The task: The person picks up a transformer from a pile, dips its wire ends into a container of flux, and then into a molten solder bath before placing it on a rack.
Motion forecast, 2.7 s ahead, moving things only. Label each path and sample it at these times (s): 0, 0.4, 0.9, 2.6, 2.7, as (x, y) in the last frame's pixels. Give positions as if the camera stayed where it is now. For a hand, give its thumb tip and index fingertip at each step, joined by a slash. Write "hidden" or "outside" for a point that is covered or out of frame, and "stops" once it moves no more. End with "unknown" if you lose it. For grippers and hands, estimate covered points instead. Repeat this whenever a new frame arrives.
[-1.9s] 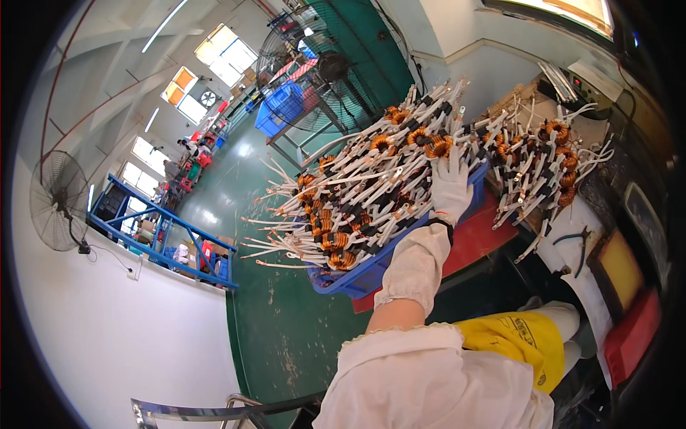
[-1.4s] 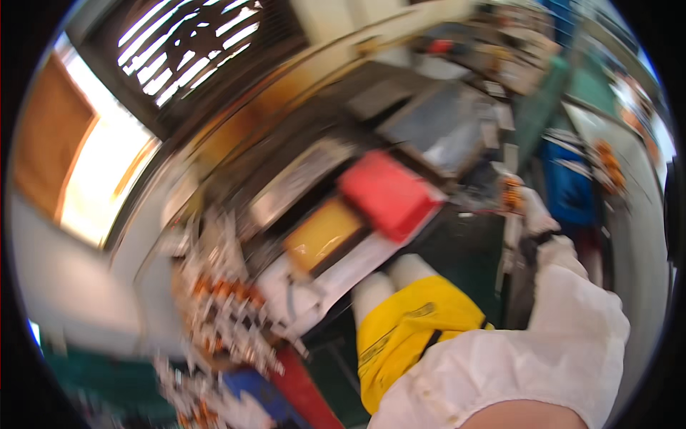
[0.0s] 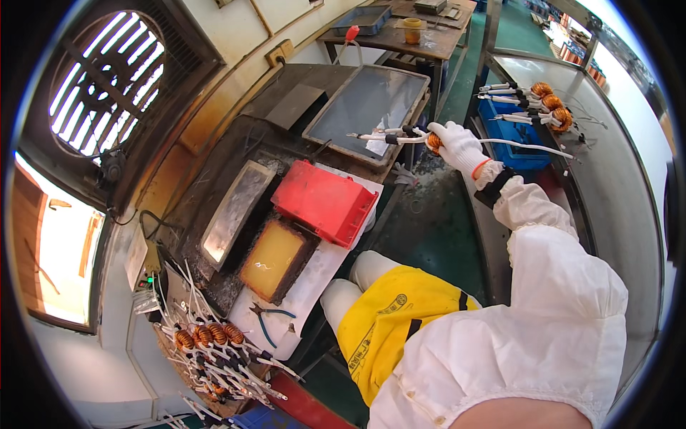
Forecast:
copper toroidal coil with white leads: (434, 142) (430, 141) (470, 140) (561, 126) (560, 126)
right hand: (438, 145)/(436, 132) (431, 140)/(431, 131) (476, 143)/(473, 123) (554, 130)/(569, 117) (554, 129)/(569, 115)

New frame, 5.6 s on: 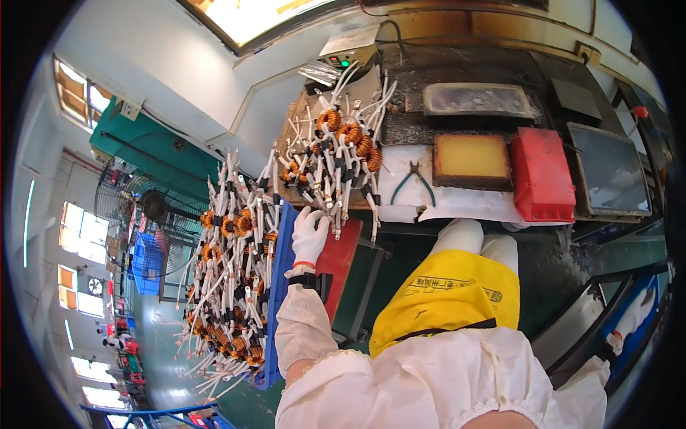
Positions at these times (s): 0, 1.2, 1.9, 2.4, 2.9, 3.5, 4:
copper toroidal coil with white leads: (329, 120) (333, 121) (327, 117) (292, 105) (480, 208) (560, 180) (558, 172)
left hand: (325, 218)/(321, 213) (348, 138)/(342, 139) (325, 131)/(324, 136) (293, 137)/(298, 135) (450, 218)/(454, 216) (476, 237)/(482, 231) (487, 155)/(498, 164)
right hand: (645, 291)/(653, 288) (568, 192)/(568, 177) (575, 221)/(577, 205) (542, 201)/(541, 183) (477, 219)/(471, 205) (560, 187)/(560, 172) (554, 180)/(557, 166)

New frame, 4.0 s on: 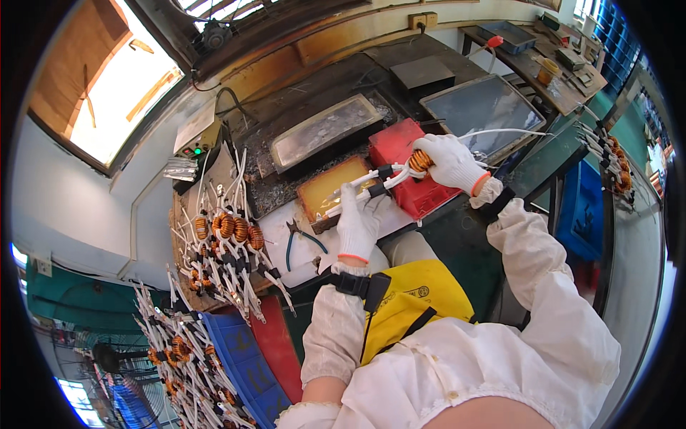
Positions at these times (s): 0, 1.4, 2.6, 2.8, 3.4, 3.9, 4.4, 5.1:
copper toroidal coil with white leads: (223, 225) (223, 225) (223, 225) (223, 225) (224, 226) (227, 225) (211, 229) (235, 184)
left hand: (346, 185)/(363, 183) (340, 179)/(355, 175) (348, 191)/(356, 181) (345, 199)/(354, 190) (232, 239)/(230, 235) (240, 227)/(223, 225) (213, 232)/(218, 230) (229, 194)/(234, 181)
right hand: (424, 166)/(420, 152) (456, 165)/(459, 151) (405, 157)/(416, 154) (405, 155)/(414, 154) (408, 153)/(415, 152) (410, 155)/(416, 154) (408, 160)/(414, 151) (412, 166)/(418, 127)

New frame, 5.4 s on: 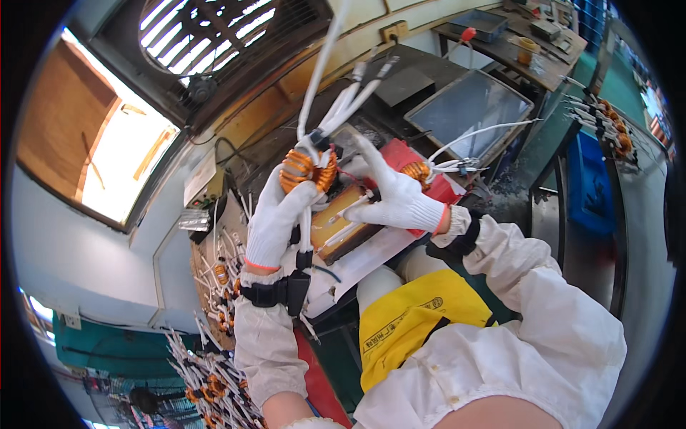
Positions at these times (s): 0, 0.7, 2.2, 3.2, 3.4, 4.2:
copper toroidal coil with white leads: (416, 175) (409, 178) (405, 176) (407, 173) (407, 173) (400, 178)
copper toroidal coil with white leads: (309, 172) (394, 161) (392, 163) (395, 162) (395, 162) (389, 165)
left hand: (310, 185)/(308, 163) (397, 167)/(393, 159) (383, 198)/(376, 187) (386, 186)/(381, 179) (386, 186)/(382, 180) (383, 190)/(379, 180)
right hand: (358, 205)/(363, 143) (419, 190)/(417, 160) (409, 180)/(394, 149) (413, 176)/(394, 145) (412, 176)/(395, 146) (408, 178)/(388, 151)

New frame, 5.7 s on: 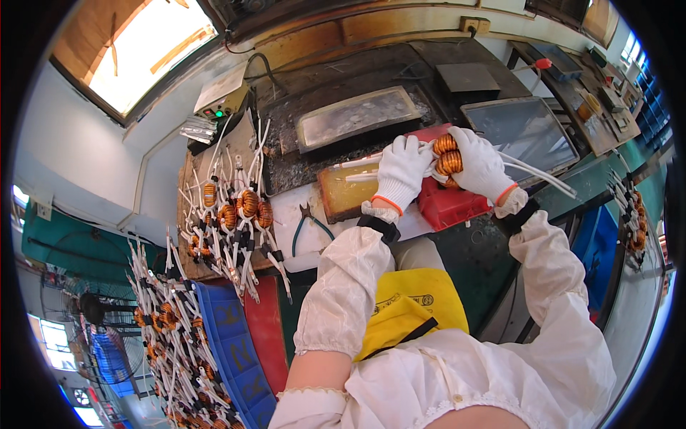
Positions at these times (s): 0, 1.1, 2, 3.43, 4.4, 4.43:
copper toroidal coil with white leads: (450, 163) (426, 134) stops
copper toroidal coil with white leads: (444, 146) (432, 121) stops
left hand: (421, 163)/(421, 152) (417, 126)/(423, 116) (414, 125)/(424, 114) (412, 127)/(421, 115) (419, 126)/(425, 116) (419, 126)/(425, 116)
right hand: (451, 167)/(450, 130) (425, 136)/(442, 108) stops

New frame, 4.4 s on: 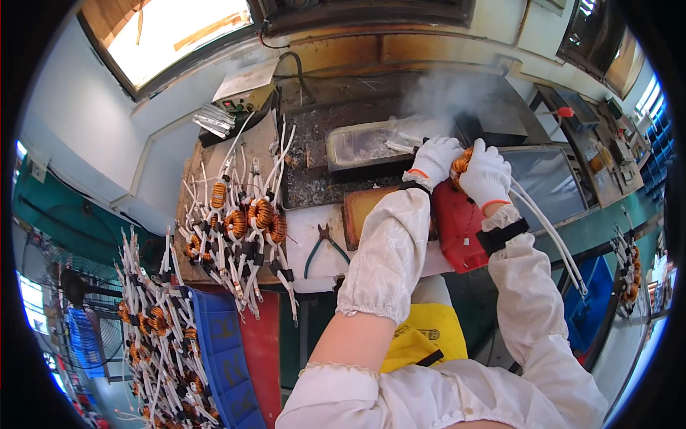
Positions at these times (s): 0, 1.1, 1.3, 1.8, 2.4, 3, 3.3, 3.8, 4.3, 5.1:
copper toroidal coil with white leads: (461, 168) (466, 171) (470, 179) (477, 195) (479, 199) (491, 221) (486, 214) (491, 213) (496, 217) (479, 217)
copper toroidal coil with white leads: (467, 157) (472, 159) (478, 166) (487, 182) (490, 186) (506, 208) (501, 201) (504, 199) (506, 200) (501, 207)
left hand: (452, 161)/(460, 152) (458, 161)/(463, 155) (465, 165)/(468, 158) (472, 179)/(475, 170) (467, 230)/(466, 204) (461, 267)/(468, 244) (450, 253)/(462, 232) (491, 204)/(494, 190) (510, 210)/(515, 179) (484, 223)/(459, 194)
right hand: (461, 170)/(481, 152) (466, 174)/(484, 153) (473, 184)/(491, 159) (478, 203)/(498, 172) (477, 207)/(498, 176) (486, 225)/(519, 204) (478, 217)/(513, 194) (481, 209)/(513, 192) (482, 213)/(513, 195) (484, 224)/(514, 201)

